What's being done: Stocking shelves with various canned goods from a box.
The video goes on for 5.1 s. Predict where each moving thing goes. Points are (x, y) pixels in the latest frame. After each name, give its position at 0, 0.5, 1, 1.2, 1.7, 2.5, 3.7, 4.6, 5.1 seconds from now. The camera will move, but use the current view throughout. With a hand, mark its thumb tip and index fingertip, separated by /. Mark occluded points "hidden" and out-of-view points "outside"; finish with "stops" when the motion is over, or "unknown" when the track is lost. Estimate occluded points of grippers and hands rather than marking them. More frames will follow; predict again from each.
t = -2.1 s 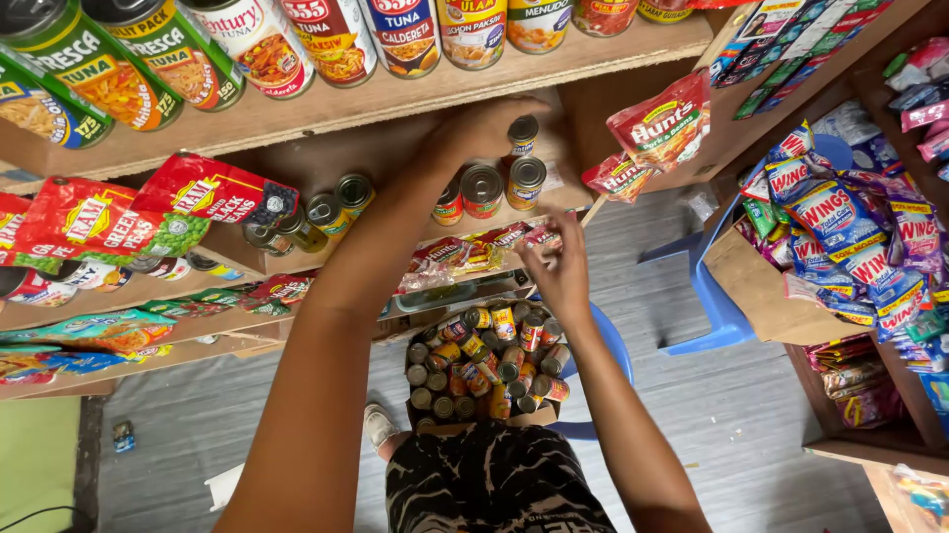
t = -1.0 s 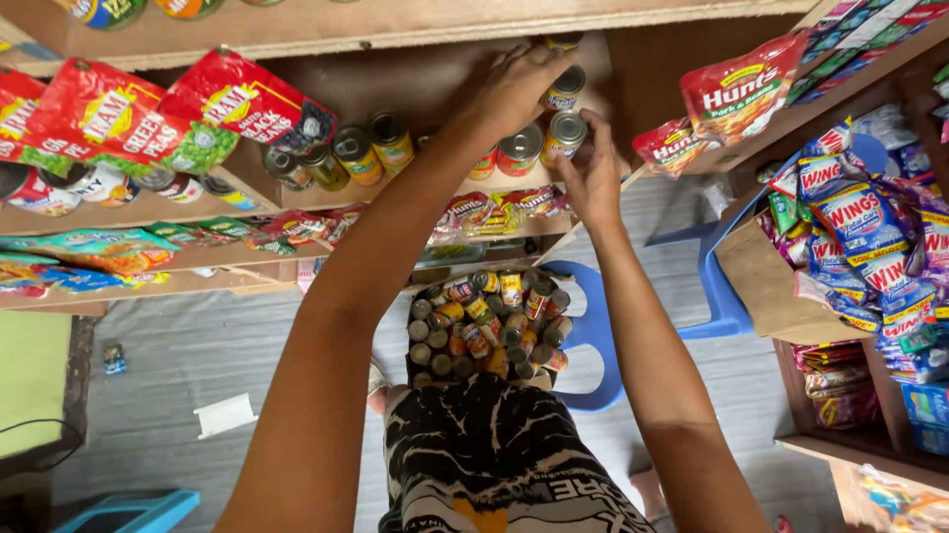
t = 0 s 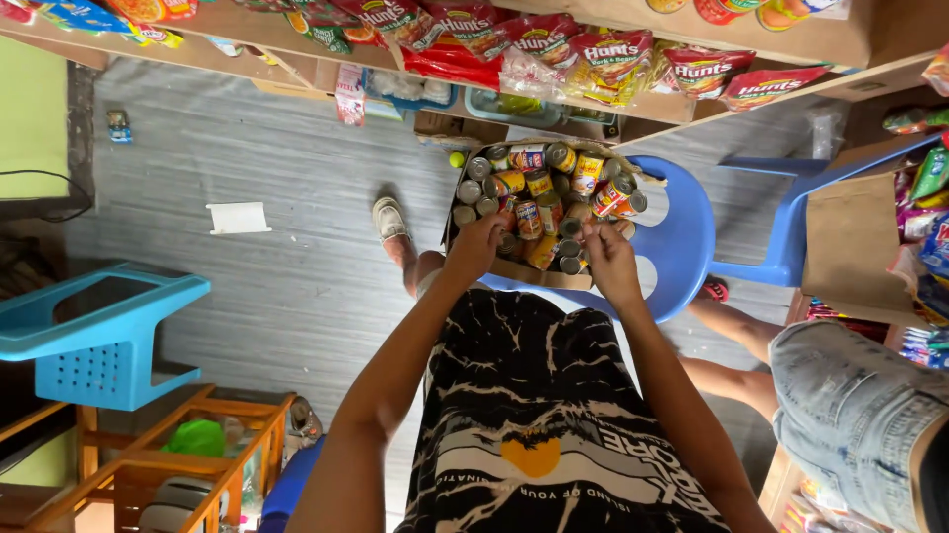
orange Ligo can: (528, 219) (538, 218) (536, 221) (534, 221) (569, 213) outside hidden outside outside
red can with yellow lettering: hidden hidden hidden (566, 211) (566, 211) (566, 211) (566, 211) (513, 202) (560, 219)
left hand: (500, 226)/(504, 221) (538, 244)/(530, 198) (534, 244)/(533, 203) (535, 250)/(530, 206) (556, 250)/(563, 194) (570, 243)/(576, 200) (500, 241)/(518, 220) (461, 265)/(466, 240) (521, 242)/(521, 201)
right hand: (586, 229)/(581, 242) (565, 261)/(572, 259) (569, 263)/(569, 256) (566, 255)/(568, 247) (552, 232)/(571, 198) (821, 18)/outside (596, 218)/(596, 210) (513, 218)/(510, 189) (536, 218)/(543, 188)

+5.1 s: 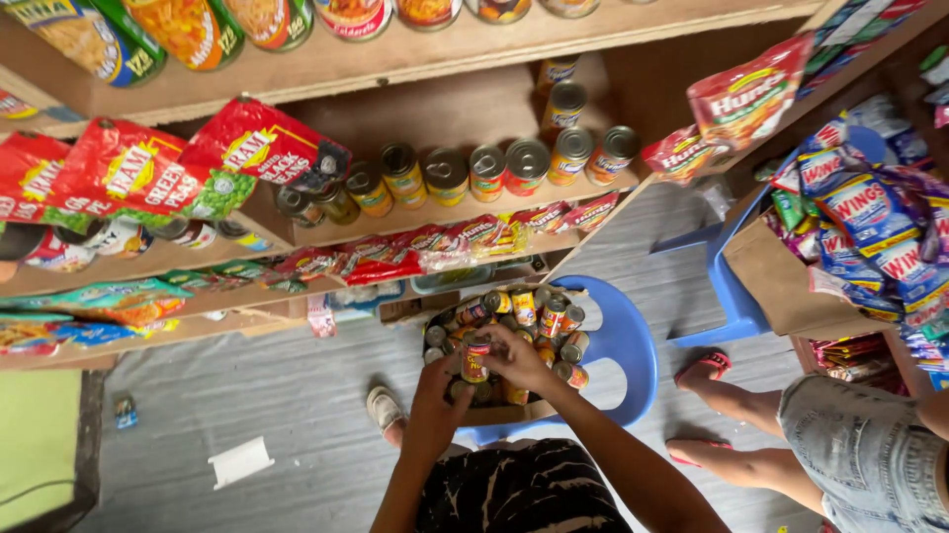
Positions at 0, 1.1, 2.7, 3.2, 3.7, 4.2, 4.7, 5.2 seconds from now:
red can with yellow lettering: (476, 360) (516, 365) hidden hidden hidden hidden hidden hidden
left hand: (468, 387)/(454, 353) (529, 360)/(501, 285) unknown
right hand: (479, 360)/(476, 334) (536, 337)/(546, 283) (693, 181)/(697, 143) (686, 180)/(686, 142) (657, 191)/(655, 158) (569, 278)/(561, 266) (505, 340)/(498, 320) (500, 349)/(507, 317)

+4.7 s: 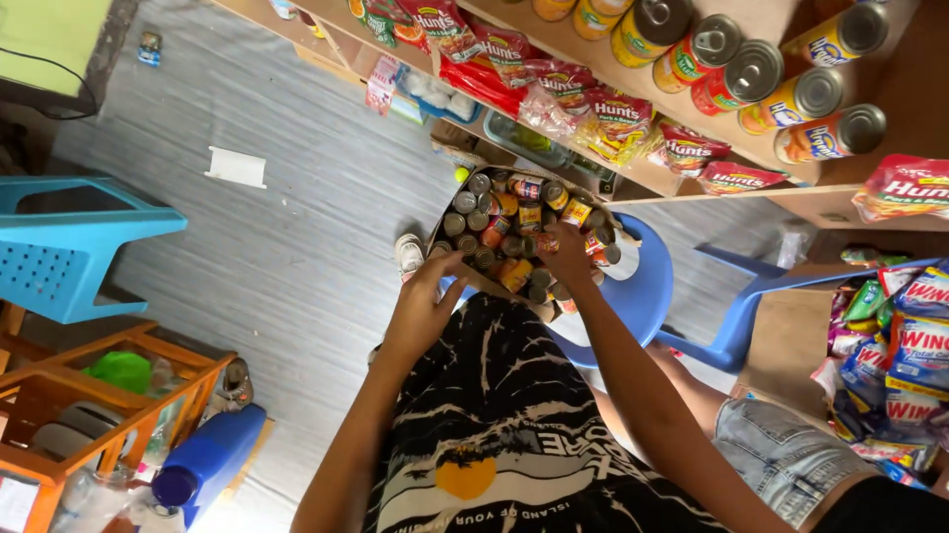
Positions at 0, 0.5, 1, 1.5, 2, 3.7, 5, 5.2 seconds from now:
red can with yellow lettering: (549, 244) (538, 242) (517, 231) (532, 216) (693, 184) hidden hidden hidden
left hand: (467, 282)/(461, 253) (438, 276)/(432, 251) (499, 277)/(488, 221) (529, 241)/(511, 173) (733, 255)/(734, 120) outside (483, 268)/(477, 243) (490, 268)/(486, 243)
right hand: (538, 249)/(547, 228) (523, 252)/(549, 230) (523, 235)/(534, 219) (562, 240)/(554, 206) (675, 263)/(709, 213) (689, 285)/(703, 250) (586, 268)/(593, 255) (571, 299)/(588, 273)

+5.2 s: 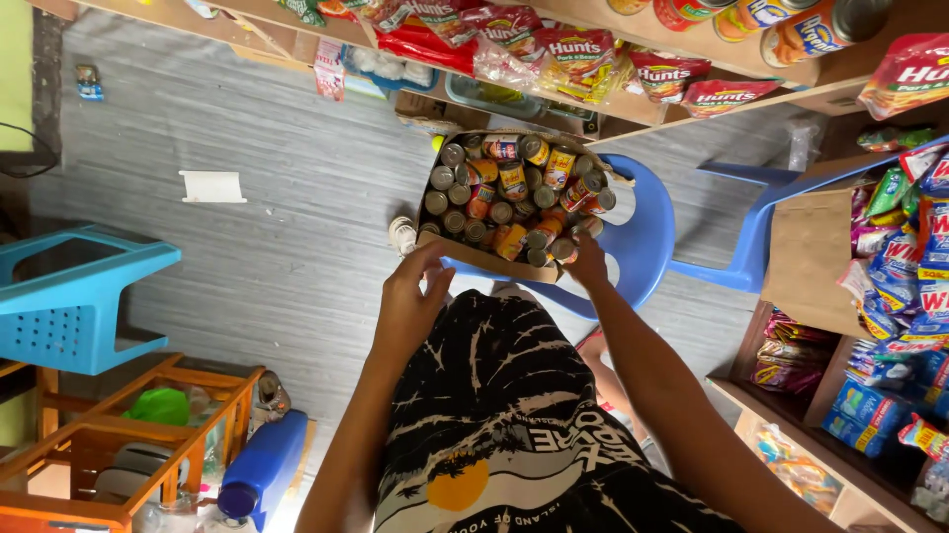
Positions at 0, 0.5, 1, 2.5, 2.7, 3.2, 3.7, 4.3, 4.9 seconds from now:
red can with yellow lettering: (565, 250) (554, 255) (545, 233) outside hidden hidden hidden hidden hidden
left hand: (453, 271)/(443, 244) (471, 276)/(463, 244) (507, 288)/(502, 219) outside unknown
right hand: (560, 263)/(573, 232) (547, 269)/(558, 241) (540, 244)/(548, 213) (695, 252)/(881, 170) (696, 250)/(811, 190) (684, 261)/(742, 210) (680, 260)/(734, 211) (674, 259)/(717, 219) (641, 237)/(651, 217)

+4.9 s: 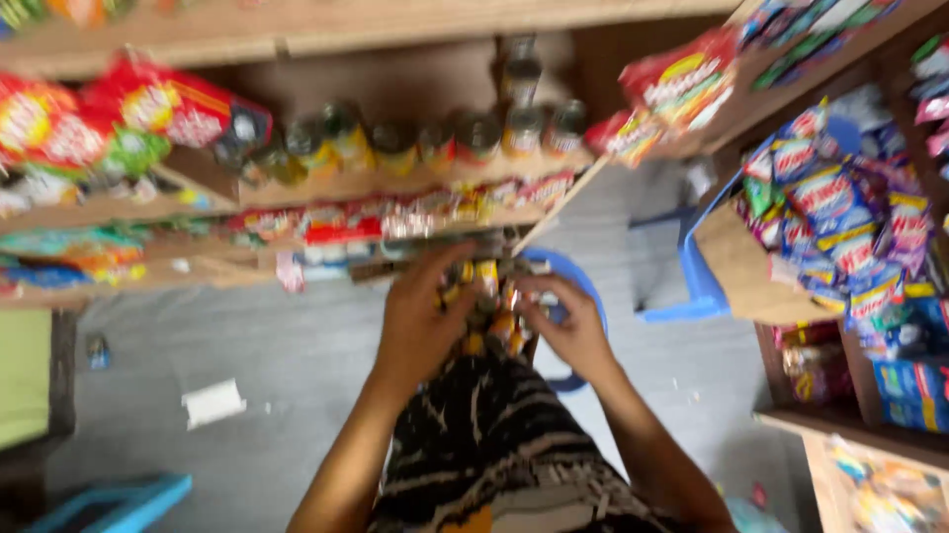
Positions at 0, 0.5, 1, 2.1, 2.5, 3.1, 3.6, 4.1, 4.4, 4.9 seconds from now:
red can with yellow rim and white panel: hidden (519, 322) (524, 325) (497, 285) (510, 255) outside outside outside outside outside
left hand: (481, 291)/(471, 247) (409, 352)/(398, 331) (402, 372)/(393, 348) (465, 309)/(443, 269) (517, 295)/(476, 217) outside outside outside outside outside
right hand: (523, 304)/(521, 286) (530, 306)/(528, 297) (520, 315)/(538, 315) (526, 298)/(508, 280) (554, 274)/(518, 236) (570, 279)/(556, 234) (585, 294)/(572, 255) (571, 297)/(559, 261) (563, 296)/(550, 263) (556, 295)/(543, 263)

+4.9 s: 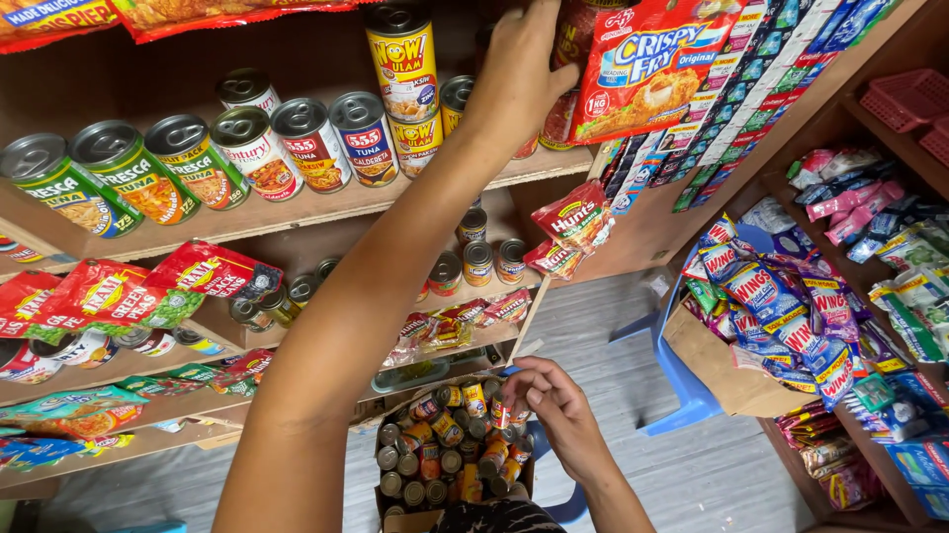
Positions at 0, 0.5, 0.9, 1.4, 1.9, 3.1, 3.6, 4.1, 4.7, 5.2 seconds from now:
red can with yellow rim and white panel: (578, 30) hidden hidden hidden hidden hidden hidden hidden (507, 167) (519, 222)
left hand: (572, 67)/outside (550, 207)/(517, 131) (466, 398)/(453, 365) (439, 456)/(426, 433) (424, 485)/(412, 459) (537, 60)/outside unknown
right hand: (529, 388)/(514, 363) (519, 386)/(505, 368) (491, 403)/(482, 390) (482, 409)/(476, 424) (504, 424)/(499, 429) (574, 185)/(581, 172) (540, 245)/(546, 228) (538, 248)/(543, 231) (548, 246)/(537, 220) (513, 249)/(539, 194)

